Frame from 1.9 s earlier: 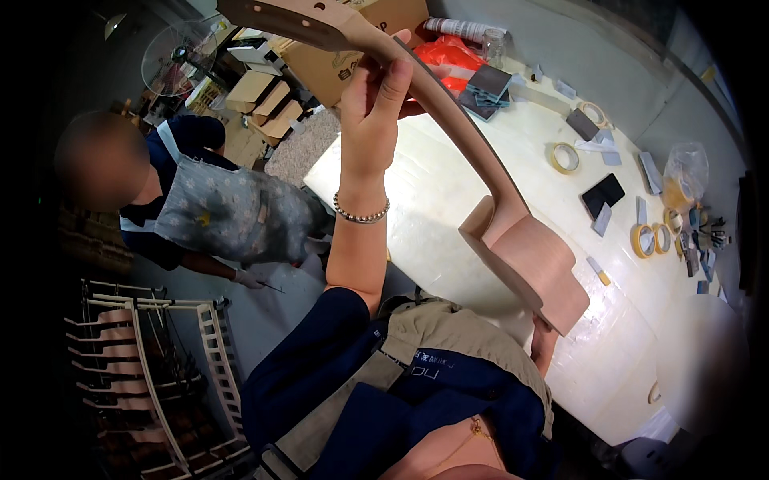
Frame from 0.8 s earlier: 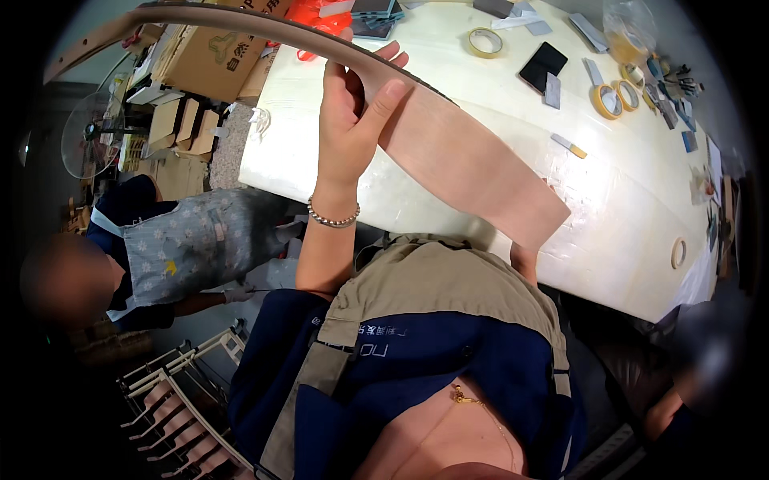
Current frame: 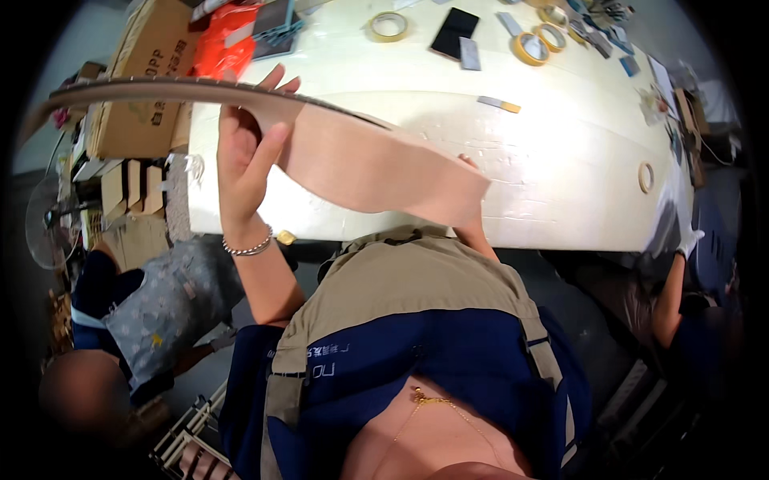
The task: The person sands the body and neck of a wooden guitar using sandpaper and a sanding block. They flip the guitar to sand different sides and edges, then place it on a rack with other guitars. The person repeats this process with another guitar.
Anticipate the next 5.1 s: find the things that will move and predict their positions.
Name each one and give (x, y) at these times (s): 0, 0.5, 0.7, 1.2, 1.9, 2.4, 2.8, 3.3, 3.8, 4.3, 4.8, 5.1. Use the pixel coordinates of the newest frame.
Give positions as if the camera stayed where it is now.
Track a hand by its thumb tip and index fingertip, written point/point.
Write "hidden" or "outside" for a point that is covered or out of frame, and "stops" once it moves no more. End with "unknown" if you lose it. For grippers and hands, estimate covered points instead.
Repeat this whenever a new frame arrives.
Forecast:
unfinished wooden guitar: (373, 168) (386, 142) (387, 135) (387, 138) (396, 156) (388, 147) (388, 139) (385, 138) (386, 136) (389, 138) (353, 150) (359, 132)
small gray sandpaper piece: (469, 54) (475, 47) (475, 44) (501, 69) (350, 59) (324, 56) (326, 31) (337, 23) (349, 17) (376, 3) (531, 85) (530, 87)
left hand: (287, 120)/(255, 68) (316, 78)/(282, 44) (322, 75)/(286, 40) (334, 83)/(312, 20) (299, 33)/(340, 32) (270, 37)/(345, 21) (270, 31)/(344, 15) (269, 28)/(348, 14) (274, 24)/(347, 13) (294, 21)/(346, 14) (293, 81)/(307, 59) (248, 74)/(269, 72)
right hand: (441, 195)/(463, 160) (465, 60)/(486, 60) (466, 55)/(490, 55) (510, 68)/(509, 61) (360, 71)/(361, 35) (342, 62)/(333, 32) (345, 53)/(334, 22) (353, 44)/(346, 15) (354, 46)/(358, 16) (375, 6)/outside (526, 93)/(540, 81) (518, 169)/(479, 148)

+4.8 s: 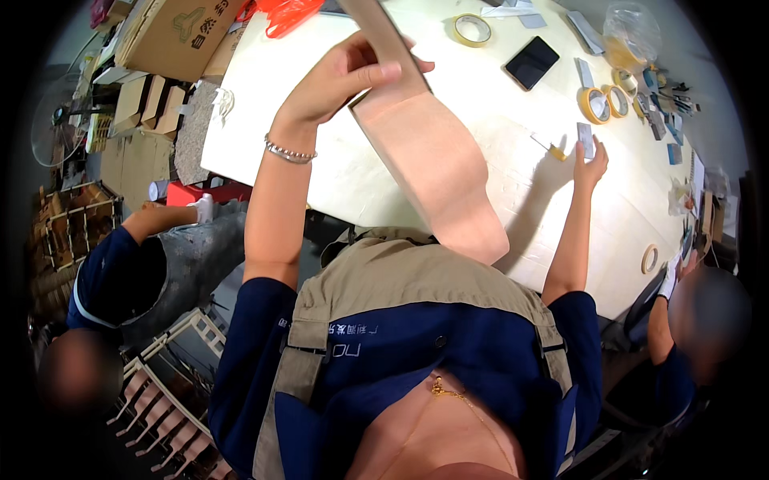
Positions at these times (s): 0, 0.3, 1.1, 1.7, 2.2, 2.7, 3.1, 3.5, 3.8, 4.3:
unfinished wooden guitar: (433, 168) (435, 145) (461, 172) (459, 176) (471, 170) (479, 175) (394, 181) (258, 368) (258, 398) (251, 417)
left hand: (396, 71)/(409, 49) (336, 38)/(356, 43) (275, 74)/(319, 43) (280, 96)/(337, 58) (305, 104)/(356, 65) (331, 127)/(368, 79) (221, 278)/(208, 228) (199, 364)/(198, 360) (221, 388)/(222, 386) (226, 412)/(229, 408)
right hand: (577, 145)/(594, 138) (551, 217)/(522, 183) (536, 191)/(508, 176) (562, 183)/(554, 170) (605, 182)/(605, 184) (533, 191)/(513, 185) (441, 178)/(422, 192) (376, 219)/(366, 235) (337, 254)/(333, 264) (273, 326)/(280, 328)

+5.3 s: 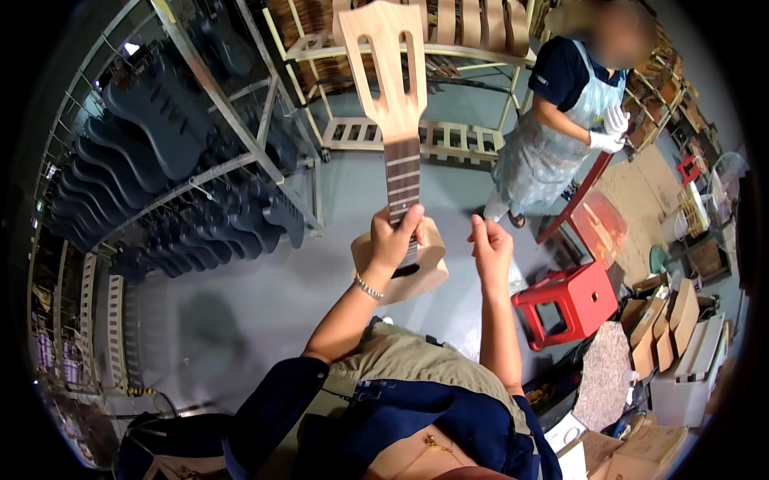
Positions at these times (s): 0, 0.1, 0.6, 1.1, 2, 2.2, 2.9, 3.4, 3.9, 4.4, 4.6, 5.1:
unfinished wooden guitar: (404, 264) (399, 265) (421, 267) (447, 296) (462, 262) (455, 242) (421, 195) (408, 106) (396, 8) outside (368, 9) (373, 16)
left hand: (418, 209)/(418, 224) (417, 211)/(416, 226) (441, 221)/(451, 204) (486, 246)/(498, 227) (490, 176)/(509, 179) (481, 152)/(501, 162) (430, 126)/(441, 135) (386, 56)/(394, 65) outside outside outside outside
right hand: (474, 223)/(470, 246) (474, 222)/(469, 245) (520, 193)/(487, 216) (509, 235)/(486, 251) (524, 187)/(502, 208) (513, 165)/(493, 186) (458, 136)/(446, 155) (463, 114)/(458, 115) (481, 121)/(478, 124) (462, 101)/(461, 105) (455, 100)/(455, 105) (454, 106)/(454, 109)

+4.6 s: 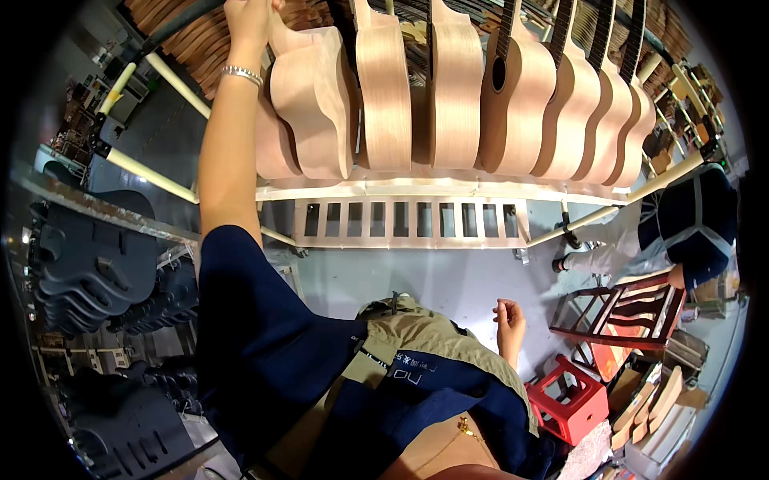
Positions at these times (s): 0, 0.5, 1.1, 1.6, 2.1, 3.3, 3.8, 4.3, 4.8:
unfinished wooden guitar: (312, 106) (331, 91) (326, 120) (326, 120) (326, 120) (326, 120) (326, 120) (326, 120) hidden
unfinished wooden guitar: (274, 144) (274, 144) (251, 144) (415, 301) (536, 399) (508, 378) (498, 385) (483, 379) (501, 440)
left hand: outside outside (206, 55)/(193, 59) (439, 305)/(444, 284) (578, 448)/(571, 442) (556, 427)/(547, 422) (540, 430)/(533, 425) (530, 443)/(529, 436) outside
right hand: (502, 303)/(500, 302) (497, 307)/(496, 306) (472, 332)/(473, 330) (490, 409)/(487, 405) (573, 443)/(562, 443) (489, 428)/(483, 427) (508, 435)/(534, 430) (495, 414)/(532, 418) outside

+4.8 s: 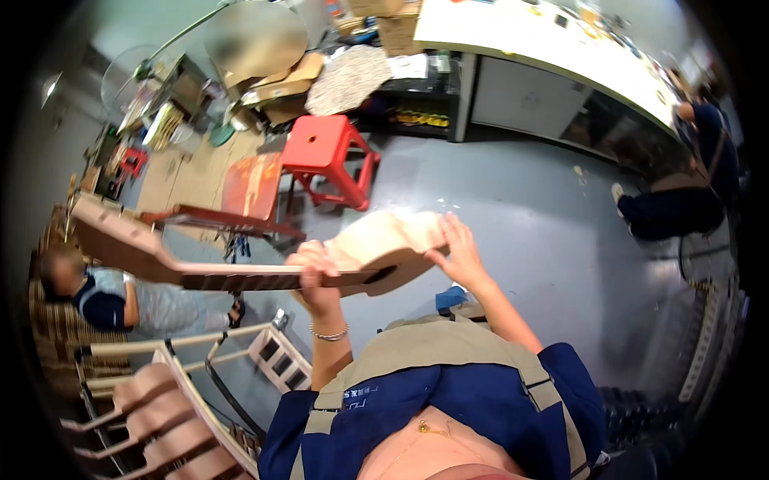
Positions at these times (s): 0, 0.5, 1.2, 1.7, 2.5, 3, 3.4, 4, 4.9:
unfinished wooden guitar: (387, 252) (509, 145) (529, 52) (538, 30) (543, 19) (546, 29) (546, 7) (546, 11) (552, 10)
left hand: (309, 269)/(320, 269) (356, 112)/(382, 111) (447, 14)/(457, 18) (454, 6)/(457, 10) outside outside outside outside outside
right hand: (428, 255)/(441, 219) (563, 179)/(548, 176) (584, 94)/(573, 93) (588, 51)/(571, 48) (586, 42)/(571, 43) (582, 48)/(571, 54) (574, 50)/(567, 48) (554, 64)/(555, 61) (560, 53)/(558, 51)

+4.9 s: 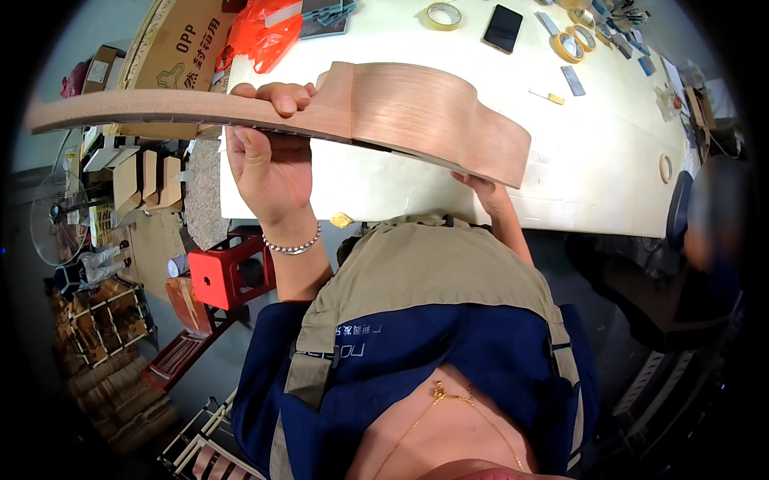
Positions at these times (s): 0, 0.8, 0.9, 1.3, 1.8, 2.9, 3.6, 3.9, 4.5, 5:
unfinished wooden guitar: (433, 120) (397, 128) (396, 127) (397, 129) (335, 145) (381, 146) (403, 141) (407, 134) (438, 125) (500, 119)
left hand: (237, 137)/(251, 83) (252, 137)/(249, 133) (251, 137)/(250, 134) (244, 143)/(253, 131) (242, 148)/(248, 128) (222, 141)/(239, 143) (257, 113)/(242, 105) (286, 92)/(259, 84) (328, 79)/(350, 31) (467, 34)/(465, 7)
right hand: (460, 174)/(464, 149) (467, 174)/(496, 123) (466, 174)/(496, 122) (463, 173)/(499, 117) (443, 188)/(478, 89) (444, 169)/(477, 104) (460, 165)/(495, 97) (450, 173)/(480, 105) (492, 169)/(508, 118) (523, 167)/(531, 126)

